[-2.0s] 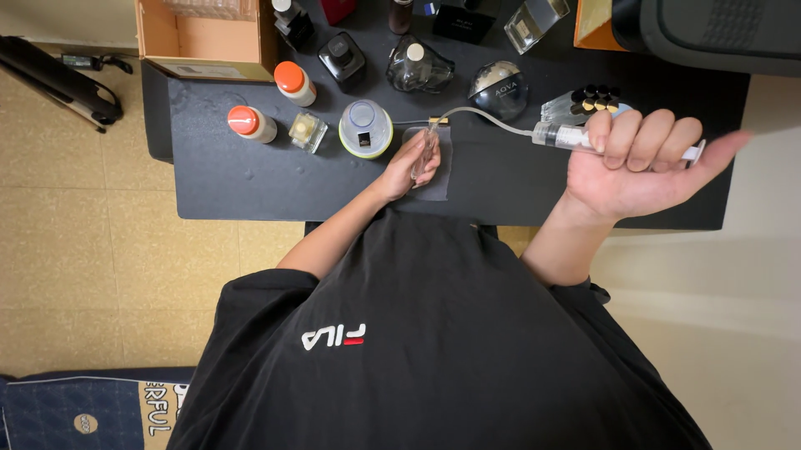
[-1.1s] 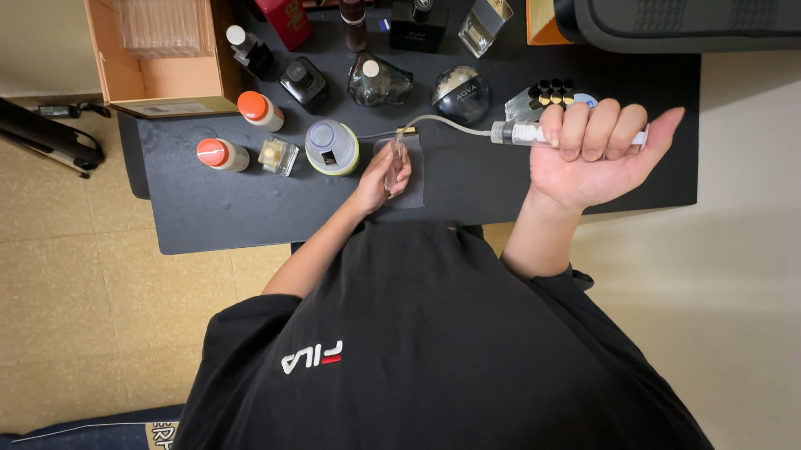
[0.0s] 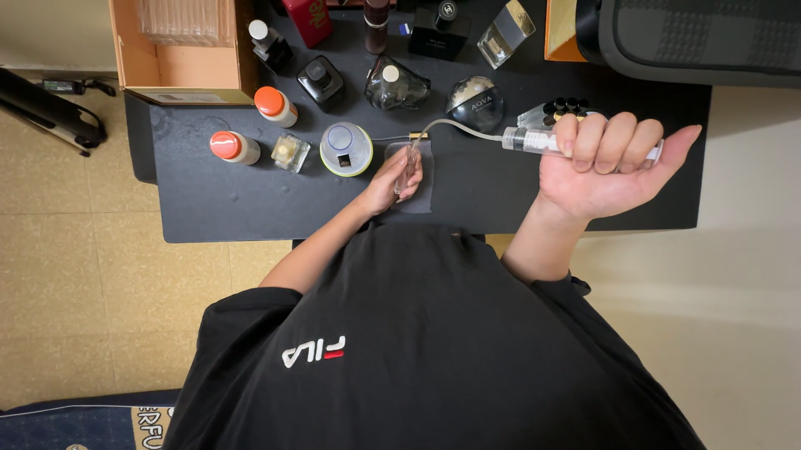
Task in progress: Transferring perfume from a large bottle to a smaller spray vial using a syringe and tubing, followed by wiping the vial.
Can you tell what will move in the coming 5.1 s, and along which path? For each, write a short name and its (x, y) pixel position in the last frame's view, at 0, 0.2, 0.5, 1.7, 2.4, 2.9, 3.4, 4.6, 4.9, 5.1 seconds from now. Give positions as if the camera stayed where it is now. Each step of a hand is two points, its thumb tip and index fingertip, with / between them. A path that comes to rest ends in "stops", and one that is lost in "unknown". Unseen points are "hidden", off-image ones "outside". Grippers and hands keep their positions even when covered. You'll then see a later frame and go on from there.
right hand: (693, 132)/(624, 170) (711, 150)/(626, 168) (698, 139)/(627, 173) (701, 139)/(633, 174) (711, 144)/(637, 175) (717, 148)/(638, 178) (734, 167)/(643, 178) (717, 143)/(643, 176) (739, 164)/(646, 179) (727, 151)/(645, 175)

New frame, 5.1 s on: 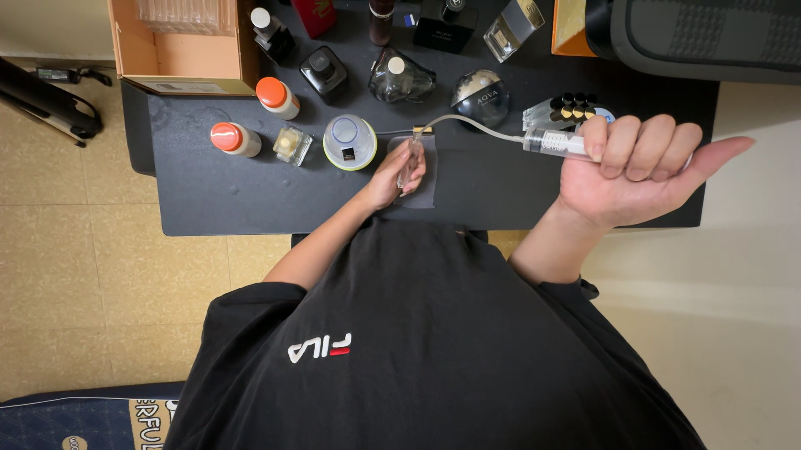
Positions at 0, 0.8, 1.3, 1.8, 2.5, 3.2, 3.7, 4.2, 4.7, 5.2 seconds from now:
left hand: (409, 150)/(422, 158) (408, 151)/(421, 157) (408, 150)/(422, 157) (409, 151)/(422, 159) (408, 151)/(421, 158) (408, 152)/(420, 159) (407, 151)/(419, 160) (408, 151)/(420, 158) (411, 158)/(423, 162) (419, 167)/(417, 152)
right hand: (743, 153)/(658, 176) (740, 149)/(659, 176) (733, 147)/(659, 177) (752, 172)/(662, 180) (738, 150)/(659, 177) (736, 150)/(658, 177) (726, 145)/(657, 178) (733, 151)/(660, 179) (746, 160)/(668, 184) (741, 158)/(686, 174)

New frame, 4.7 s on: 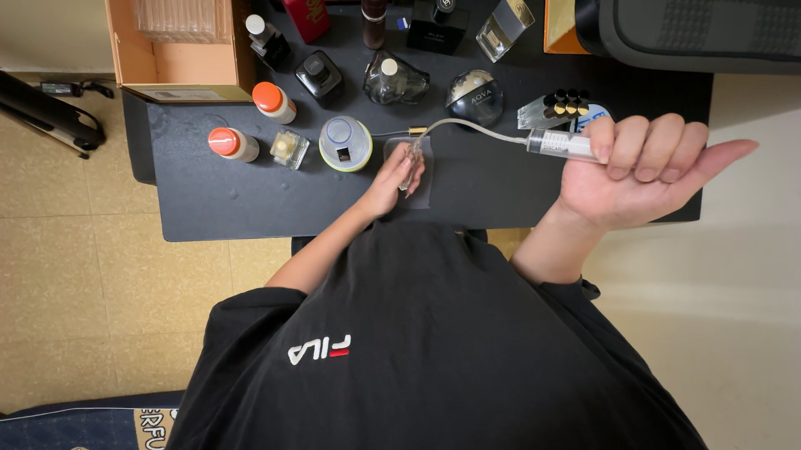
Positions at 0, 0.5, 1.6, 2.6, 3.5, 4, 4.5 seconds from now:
plastic syringe with clear tubing: (596, 149) (596, 153) (598, 156) (614, 167) (552, 187) (535, 192) (539, 189)
left hand: (409, 158)/(421, 162) (418, 167)/(415, 152) (416, 171)/(414, 153) (423, 182)/(418, 154) (414, 182)/(416, 175) (417, 180)/(417, 182) (427, 189)/(426, 188)
right hand: (744, 152)/(665, 179) (739, 150)/(682, 168) (740, 154)/(686, 172) (760, 174)/(701, 193) (663, 188)/(609, 202) (604, 202)/(578, 201) (555, 194)/(561, 186)

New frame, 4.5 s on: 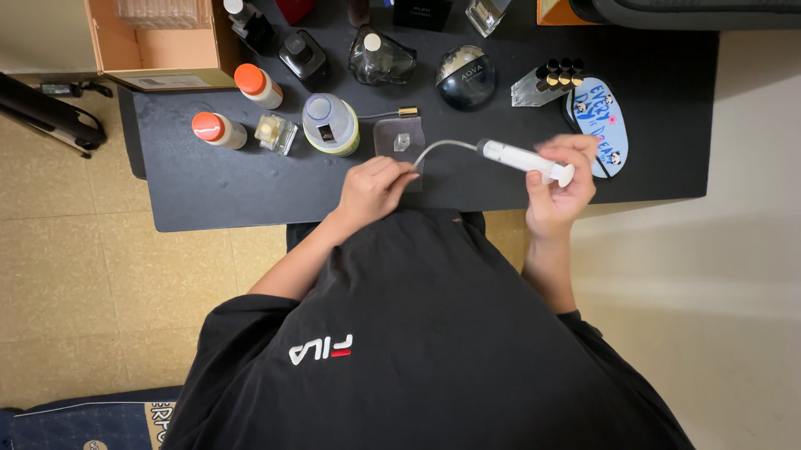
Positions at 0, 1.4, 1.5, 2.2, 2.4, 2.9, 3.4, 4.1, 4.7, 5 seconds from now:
plastic syringe with clear tubing: (521, 160) (500, 141) (497, 139) (471, 140) stops
gold spray pump with dip tube: (407, 111) (407, 111) (407, 111) (407, 123) (415, 124) (459, 135) (438, 143) (418, 114) (430, 112) (419, 117)
left hand: (413, 169)/(412, 169) (390, 185)/(392, 175) (390, 185)/(390, 162) (406, 164)/(405, 145) (407, 162)/(407, 147) (410, 161)/(410, 146) (410, 162)/(410, 147) (418, 152)/(419, 133) (420, 159)/(420, 147) (417, 159)/(417, 146)
right hand: (539, 165)/(547, 157) (500, 161)/(505, 168) (495, 157)/(503, 166) (411, 133)/(408, 120) (418, 133)/(417, 121) (466, 137)/(470, 128) (439, 143)/(442, 139) (429, 109)/(418, 99) (420, 115)/(438, 102) (430, 111)/(433, 103)

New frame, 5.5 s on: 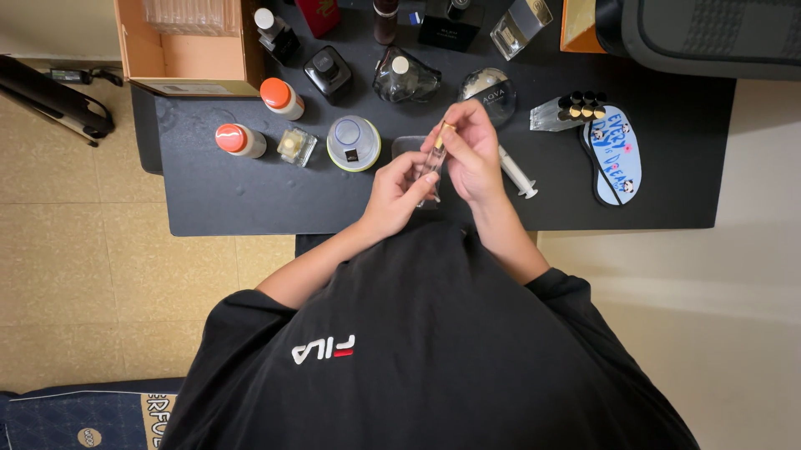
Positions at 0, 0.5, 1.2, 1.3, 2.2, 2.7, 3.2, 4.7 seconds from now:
small clear glass vial: (431, 166) (430, 170) (404, 170) (405, 167) (429, 149) (443, 134) hidden (441, 97)
gold spray pump with dip tube: (443, 136) (438, 140) (417, 141) (419, 139) (448, 112) (466, 95) (466, 77) (465, 73)
small gray wiping cloth: (414, 167) (414, 167) (412, 170) (413, 170) (465, 117) (519, 102) (438, 123) (428, 132)
left hand: (434, 176)/(436, 167) (436, 183)/(434, 171) (402, 172)/(413, 161) (399, 174)/(413, 158) (433, 156)/(436, 122) (437, 161)/(437, 123) (434, 165)/(430, 128) (400, 151)/(412, 127)
right hand: (445, 130)/(454, 119) (443, 134)/(450, 130) (412, 157)/(412, 126) (414, 154)/(416, 130) (438, 149)/(454, 104) (531, 133)/(515, 111) (438, 175)/(427, 131) (432, 203)/(417, 141)

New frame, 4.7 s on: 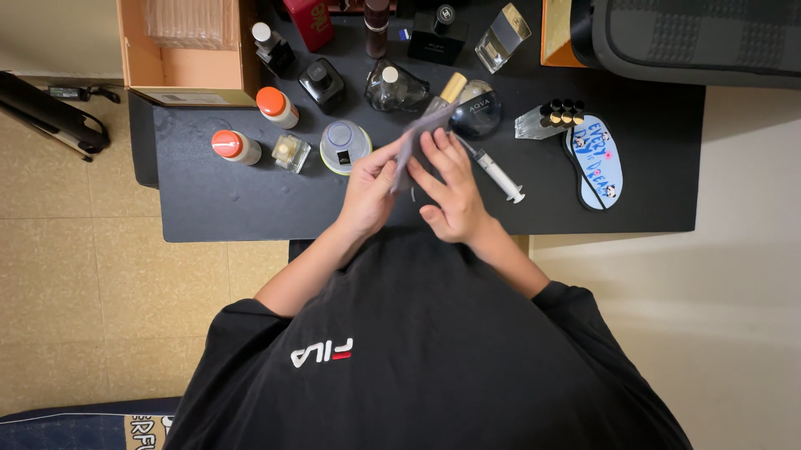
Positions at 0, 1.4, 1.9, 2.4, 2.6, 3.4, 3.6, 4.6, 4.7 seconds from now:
small clear glass vial: (432, 110) (425, 180) (408, 176) (424, 176) (432, 176) (430, 184) (434, 174) (450, 161) (448, 157)
gold spray pump with dip tube: (453, 87) hidden (467, 91) hidden hidden hidden hidden (481, 115) (480, 107)
small gray wiping cloth: (419, 138) (453, 123) (434, 128) (429, 137) (462, 125) (473, 140) (470, 126) stops
left hand: (393, 162)/(405, 139) (414, 185)/(425, 154) (415, 179)/(382, 114) (411, 165)/(398, 135) (417, 173)/(426, 160) (441, 198)/(432, 165) (430, 187)/(423, 163) (428, 190)/(436, 184) (432, 193)/(434, 181)
right hand: (424, 210)/(409, 151) (449, 173)/(449, 115) (431, 195)/(429, 135) (424, 209)/(416, 147) (461, 151)/(465, 103) (443, 196)/(434, 146) (451, 176)/(437, 127) (478, 133)/(491, 89) (468, 139)/(466, 98)

